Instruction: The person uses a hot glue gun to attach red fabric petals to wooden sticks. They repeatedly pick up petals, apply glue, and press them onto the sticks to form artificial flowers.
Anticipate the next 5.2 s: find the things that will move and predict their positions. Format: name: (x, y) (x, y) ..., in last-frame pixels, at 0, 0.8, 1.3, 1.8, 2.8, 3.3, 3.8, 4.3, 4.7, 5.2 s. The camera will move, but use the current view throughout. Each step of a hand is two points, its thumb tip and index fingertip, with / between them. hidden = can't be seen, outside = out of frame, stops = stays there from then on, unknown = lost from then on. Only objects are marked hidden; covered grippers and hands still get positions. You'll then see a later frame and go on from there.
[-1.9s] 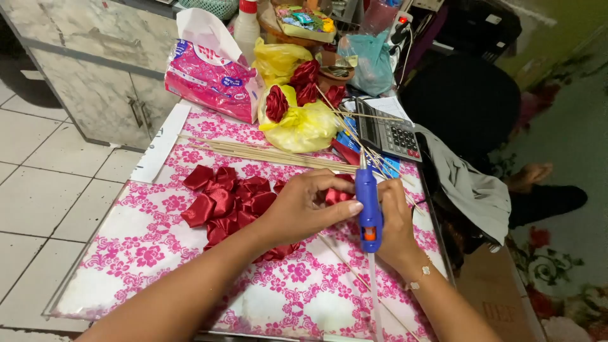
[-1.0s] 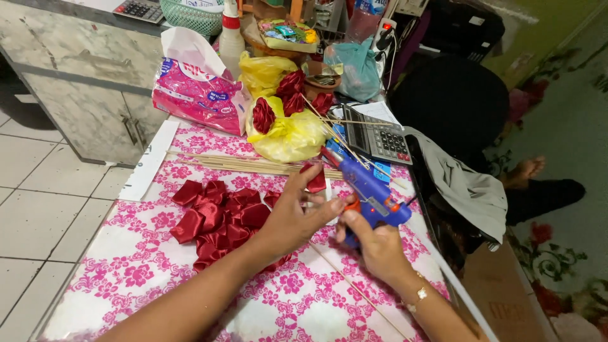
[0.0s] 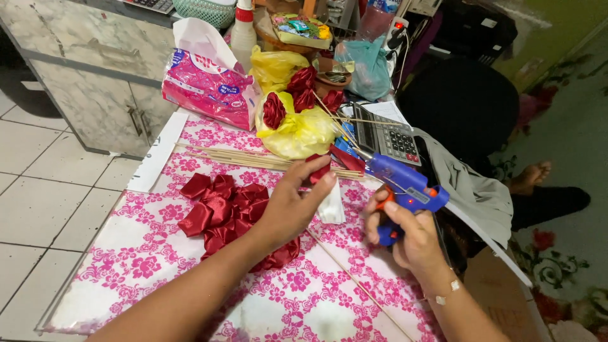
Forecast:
blue hot glue gun: (404, 185) (385, 201) (382, 210) (382, 209) (387, 206) (387, 206) (385, 211) (383, 213) (392, 209) (362, 237)
red satin petal: (318, 169) (311, 162) (316, 170) (317, 173) (318, 174) (319, 174) (319, 176) (318, 176) (321, 176) (323, 187)
left hand: (332, 176)/(329, 157) (299, 176)/(319, 147) (306, 181)/(323, 150) (306, 184)/(326, 150) (307, 187)/(325, 153) (306, 189)/(324, 155) (307, 191)/(326, 154) (306, 191)/(324, 154) (308, 193)/(320, 156) (311, 194)/(330, 161)
right hand: (385, 206)/(376, 200) (366, 213)/(363, 238) (363, 223)/(359, 232) (365, 222)/(363, 226) (366, 215)/(371, 234) (367, 219)/(370, 236) (363, 224)/(362, 238) (361, 227)/(358, 237) (363, 225)/(357, 224) (358, 232)/(366, 217)

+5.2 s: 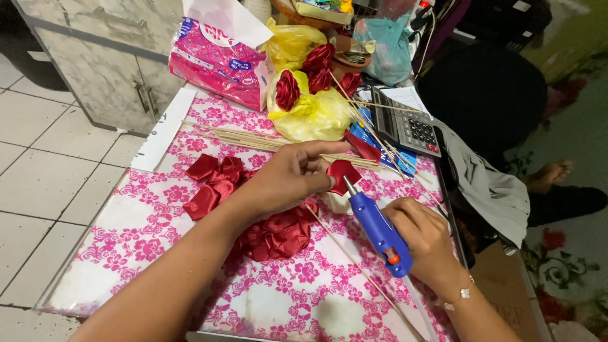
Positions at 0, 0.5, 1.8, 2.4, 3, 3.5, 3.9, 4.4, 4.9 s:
blue hot glue gun: (379, 231) (385, 229) (408, 205) (406, 210) (388, 224) (401, 230) (404, 213) (398, 218) (397, 218)
red satin petal: (342, 176) (339, 169) (340, 165) (338, 167) (337, 170) (333, 162) (339, 165) stops
left hand: (329, 183)/(350, 148) (330, 176)/(342, 140) (319, 176)/(341, 138) (325, 173)/(342, 138) (329, 175)/(343, 139) (323, 167)/(337, 133) (326, 171)/(345, 136) (328, 170)/(350, 138) (328, 170)/(351, 139)
right hand: (375, 225)/(385, 210) (374, 232)/(385, 215) (390, 220)/(388, 227) (380, 219)/(388, 235) (377, 225)/(396, 228) (384, 232)/(398, 233) (379, 228)/(383, 219) (374, 228)/(379, 216) (372, 229)/(376, 215)

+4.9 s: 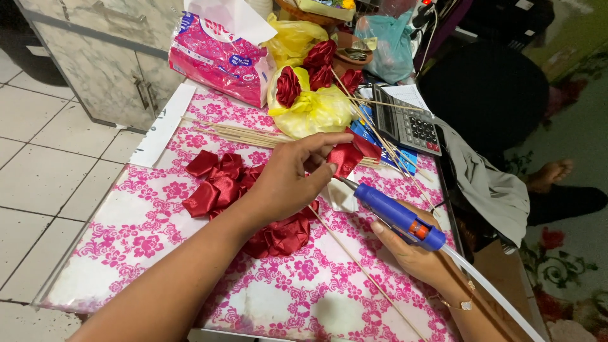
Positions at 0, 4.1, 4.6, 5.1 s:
blue hot glue gun: (398, 216) (422, 193) (425, 191) (431, 193)
red satin petal: (344, 159) (368, 225) (371, 225) (376, 222)
right hand: (373, 226)/(377, 213) (382, 214)/(394, 207) (385, 212)/(396, 207) (393, 209)/(405, 204)

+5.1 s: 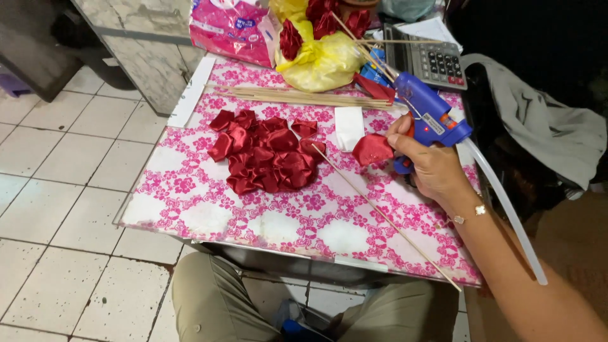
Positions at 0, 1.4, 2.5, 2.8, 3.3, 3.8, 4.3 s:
blue hot glue gun: (427, 112) (416, 112) (397, 142) (392, 138) (394, 141) (392, 140) (412, 125)
red satin petal: (372, 150) (327, 79) (330, 84) (330, 85) (331, 84) (331, 84) (324, 92)
right hand: (388, 135)/(401, 128) (385, 123)/(385, 153) (370, 154)/(374, 150) (367, 148)/(371, 134) (370, 152)/(374, 141) (367, 148)/(372, 139) (378, 131)/(391, 124)

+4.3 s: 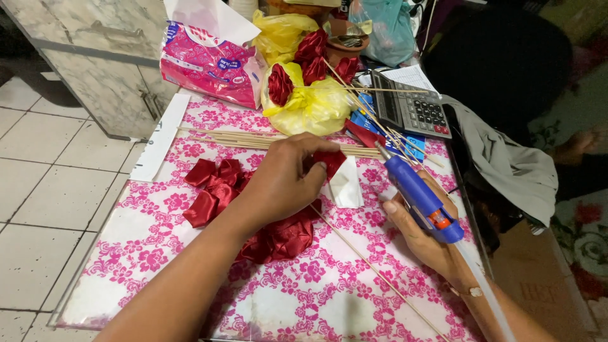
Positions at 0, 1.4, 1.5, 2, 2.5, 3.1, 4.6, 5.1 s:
blue hot glue gun: (422, 199) (441, 186) (455, 181) (410, 209) (399, 213) (397, 214) (423, 202) (418, 200)
red satin petal: (329, 162) (384, 255) (383, 223) (342, 161) (341, 158) (342, 158) (339, 154) (338, 155)
left hand: (325, 168)/(344, 155) (407, 265)/(415, 260) (378, 220)/(396, 214) (324, 167)/(350, 144) (324, 166)/(349, 141) (324, 164)/(349, 140) (325, 160)/(344, 134) (325, 161)/(345, 136)
right hand: (386, 204)/(397, 194) (405, 187)/(420, 176) (412, 186)/(422, 176) (381, 222)/(384, 207) (371, 225)/(368, 207) (369, 225)/(367, 210) (388, 210)/(391, 223) (383, 213)/(378, 210)

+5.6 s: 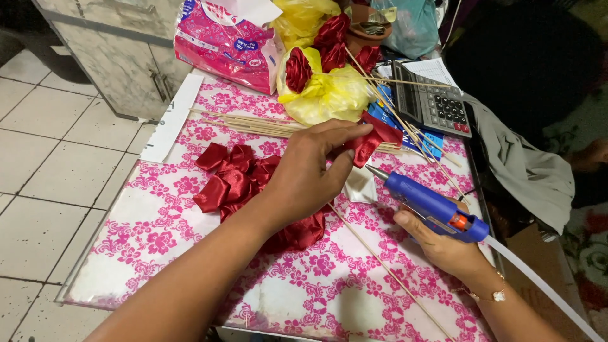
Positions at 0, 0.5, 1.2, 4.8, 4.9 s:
left hand: (347, 152)/(372, 128) (344, 151)/(369, 126) (343, 150)/(367, 124) (318, 127)/(337, 99) (317, 128)/(337, 97)
right hand: (397, 214)/(402, 209) (401, 212)/(394, 199) (406, 209)/(399, 205) unknown

